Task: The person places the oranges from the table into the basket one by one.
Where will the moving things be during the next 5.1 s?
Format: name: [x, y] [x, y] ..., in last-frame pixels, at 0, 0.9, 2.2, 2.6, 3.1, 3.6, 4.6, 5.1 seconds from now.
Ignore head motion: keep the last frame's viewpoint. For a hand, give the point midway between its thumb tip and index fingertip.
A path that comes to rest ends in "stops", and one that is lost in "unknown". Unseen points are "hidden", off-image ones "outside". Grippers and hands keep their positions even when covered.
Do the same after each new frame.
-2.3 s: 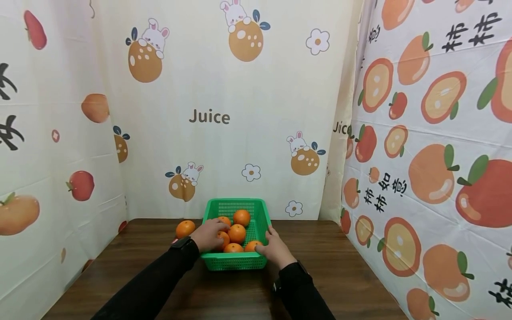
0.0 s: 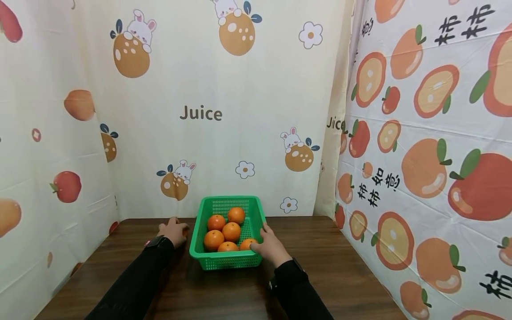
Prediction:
orange: hidden [179, 250] [181, 258] [181, 258] [181, 254] [180, 245] [188, 231] [194, 227]
left hand: [185, 235] [184, 257] [185, 266] [185, 265] [185, 261] [185, 253] [194, 238] [200, 233]

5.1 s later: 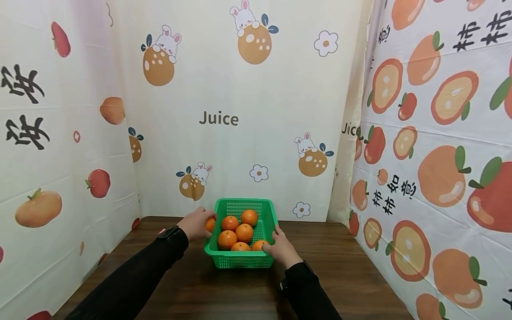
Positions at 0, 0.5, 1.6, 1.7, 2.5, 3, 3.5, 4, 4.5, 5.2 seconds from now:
orange: [209, 225] [219, 223] [235, 224] [236, 224] [249, 224] [254, 228] [257, 234] [260, 236] [259, 234] [254, 230]
left hand: [214, 231] [224, 229] [241, 231] [242, 231] [255, 231] [260, 235] [264, 242] [264, 243] [263, 240] [256, 233]

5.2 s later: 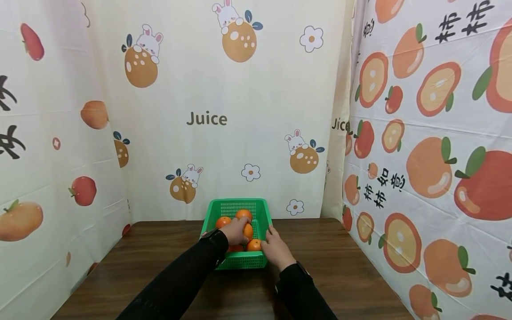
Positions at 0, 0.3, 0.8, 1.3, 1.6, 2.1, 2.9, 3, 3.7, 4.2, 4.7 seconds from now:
left hand: [249, 234] [249, 234] [248, 235] [248, 242] [249, 243] [249, 240] [249, 245] [248, 243] [233, 237] [221, 236] [220, 237]

